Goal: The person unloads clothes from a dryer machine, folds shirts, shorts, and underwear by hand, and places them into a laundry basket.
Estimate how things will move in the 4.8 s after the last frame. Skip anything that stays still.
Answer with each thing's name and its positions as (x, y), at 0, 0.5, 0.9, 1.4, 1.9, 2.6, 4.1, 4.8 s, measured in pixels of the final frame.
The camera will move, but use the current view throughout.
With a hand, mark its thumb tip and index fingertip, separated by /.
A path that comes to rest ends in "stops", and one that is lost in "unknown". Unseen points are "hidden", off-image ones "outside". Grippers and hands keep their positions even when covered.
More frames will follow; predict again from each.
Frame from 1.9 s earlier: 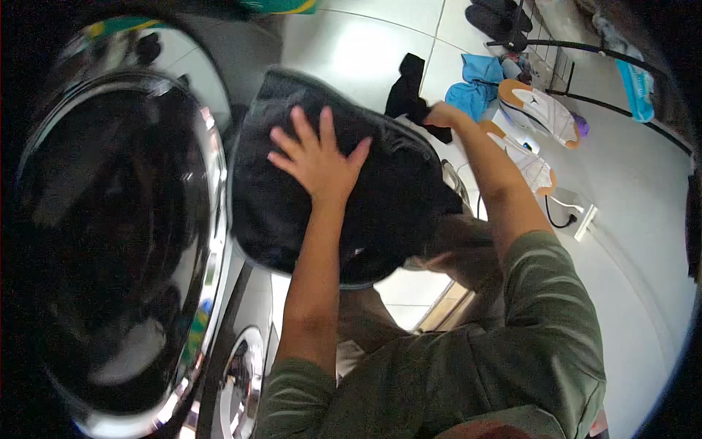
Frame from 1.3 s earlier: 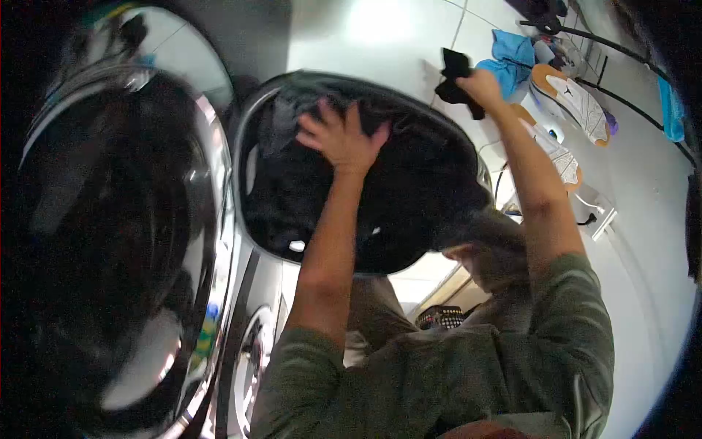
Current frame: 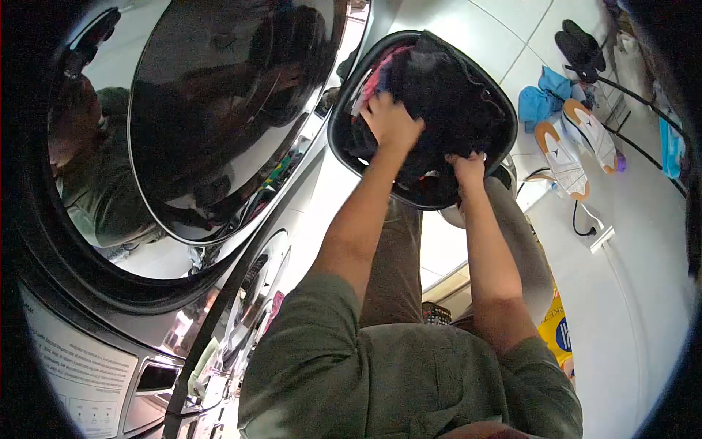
black sock: (456, 154) hidden hidden hidden outside hidden hidden hidden
black garment with gray stitching: (439, 104) (471, 163) (432, 92) (434, 93) (409, 139) stops
left hand: (418, 121)/(393, 99) (439, 190)/(427, 157) (441, 106)/(433, 68) (437, 127)/(425, 95) unknown
right hand: (450, 161)/(463, 145) (456, 159)/(471, 147) (446, 147)/(457, 139) (445, 139)/(451, 133) outside unknown

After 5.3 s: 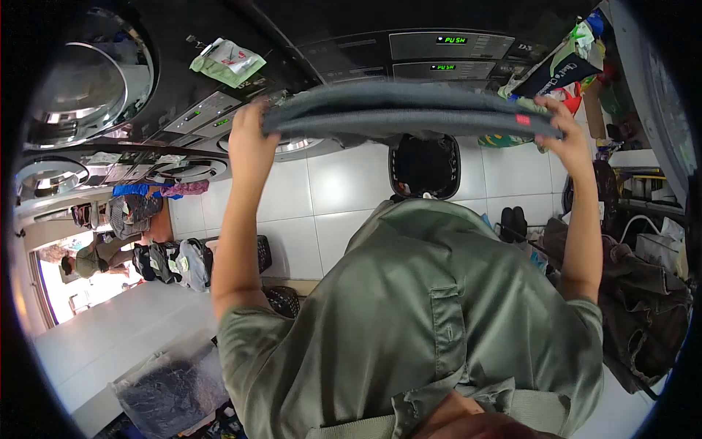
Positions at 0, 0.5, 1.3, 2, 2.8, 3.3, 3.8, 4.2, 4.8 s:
gray shorts with red tag: (406, 113) (424, 168) (437, 206) (425, 162) stops
black drawstring shorts: hidden hidden hidden hidden hidden hidden (453, 131) (486, 136) (438, 155)
left hand: (273, 131)/(265, 109) (329, 187)/(367, 184) (404, 164)/(416, 177) outside outside unknown
right hand: (541, 139)/(551, 136) (503, 184)/(476, 187) (480, 176)/(466, 183) unknown

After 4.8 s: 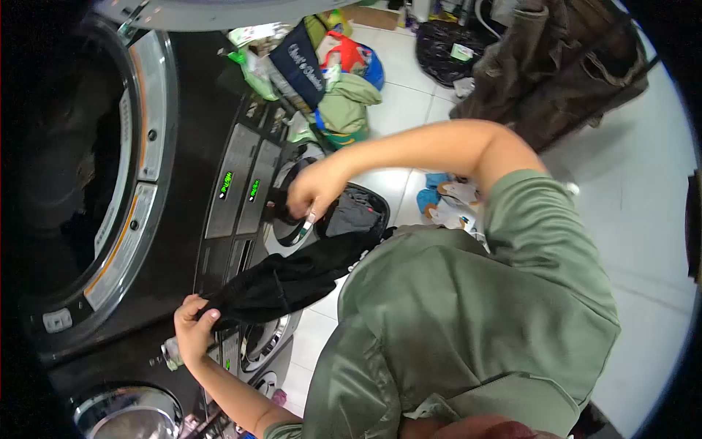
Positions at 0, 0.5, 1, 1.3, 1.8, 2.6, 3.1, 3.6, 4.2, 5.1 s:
black drawstring shorts: (287, 280) (289, 260) (350, 260) (336, 250) (331, 225) (332, 227) (332, 227) (332, 227) (332, 227) hidden
navy blue underwear: hidden hidden hidden hidden hidden hidden (51, 181) (223, 176) (288, 269) (351, 221)
black sock: hidden hidden hidden hidden hidden hidden hidden (139, 225) (329, 185) (141, 224)
left hand: (220, 313)/(212, 309) (232, 312)/(220, 311) (345, 317)/(343, 311) (332, 255)/(335, 248) (332, 249)/(323, 249) (123, 270)/(107, 287) (123, 274)/(109, 287) (171, 251)/(161, 239) (275, 266)/(271, 262) (120, 261)/(108, 267)
right hand: (317, 226)/(309, 217) (312, 207)/(302, 190) (388, 238)/(379, 236) (346, 276)/(337, 260) (387, 216)/(385, 207) (76, 240)/(72, 222) unknown

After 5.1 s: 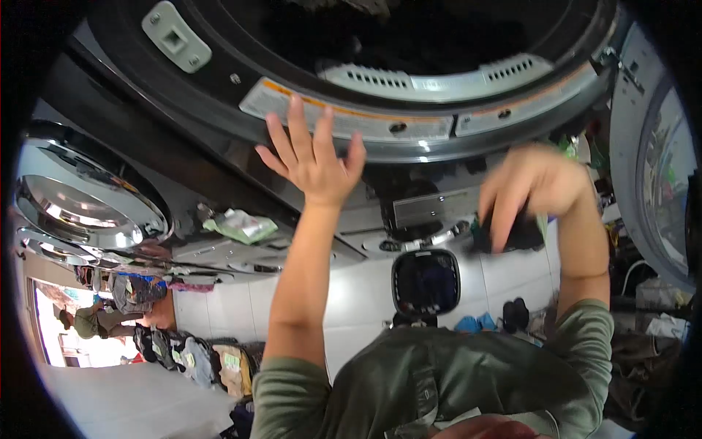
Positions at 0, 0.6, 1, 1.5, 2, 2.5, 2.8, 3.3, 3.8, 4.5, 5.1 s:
plain black T-shirt: hidden (469, 24) (549, 13) (529, 203) (482, 241) (479, 259) (483, 295) (413, 305) (411, 253) (422, 339) (427, 284)
left hand: (353, 132)/(329, 111) (347, 134)/(333, 119) (457, 137)/(345, 84) (283, 72)/(283, 48) (390, 276)/(370, 278) (381, 279)/(378, 263) (358, 377)/(352, 366) (434, 308)/(432, 303) (295, 285)/(333, 264) (393, 367)/(394, 359) (389, 295)/(378, 293)
right hand: (532, 213)/(506, 240) (475, 14)/(476, 6) unknown

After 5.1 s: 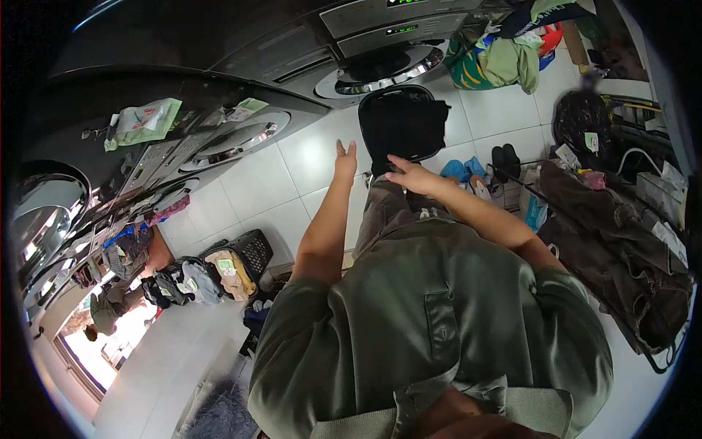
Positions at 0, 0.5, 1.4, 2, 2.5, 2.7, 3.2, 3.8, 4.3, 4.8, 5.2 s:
black T-shirt with white face prints: hidden hidden hidden (545, 7) (440, 191) (395, 161) (388, 140) (402, 193) (409, 152) (397, 116) (397, 116)

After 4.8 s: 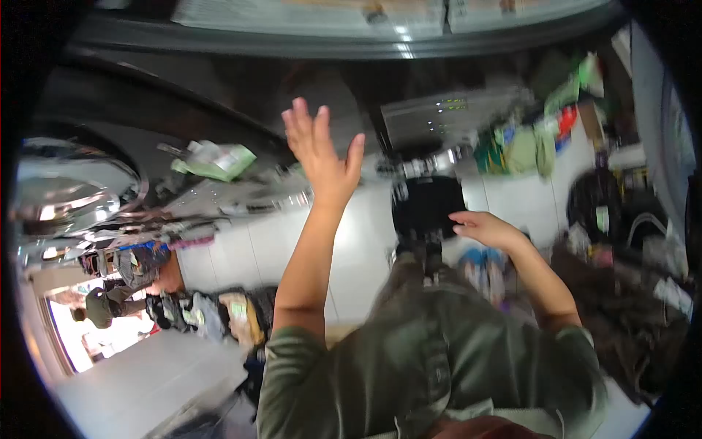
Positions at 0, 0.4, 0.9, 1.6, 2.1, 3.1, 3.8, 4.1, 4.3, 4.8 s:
black underwear with lettered waistband: hidden hidden outside (488, 133) (453, 179) (431, 217) (431, 217) (431, 217) (431, 217) hidden
beige striped polo shirt: hidden outside outside hidden hidden outside hidden hidden hidden (568, 314)
left hand: (360, 136)/(325, 106) (268, 22)/(225, 5) (266, 25)/(239, 14) (517, 177)/(504, 90) (379, 207)/(384, 201) (225, 6)/outside (230, 13)/(198, 4) unknown
right hand: (455, 231)/(452, 218) outside unknown

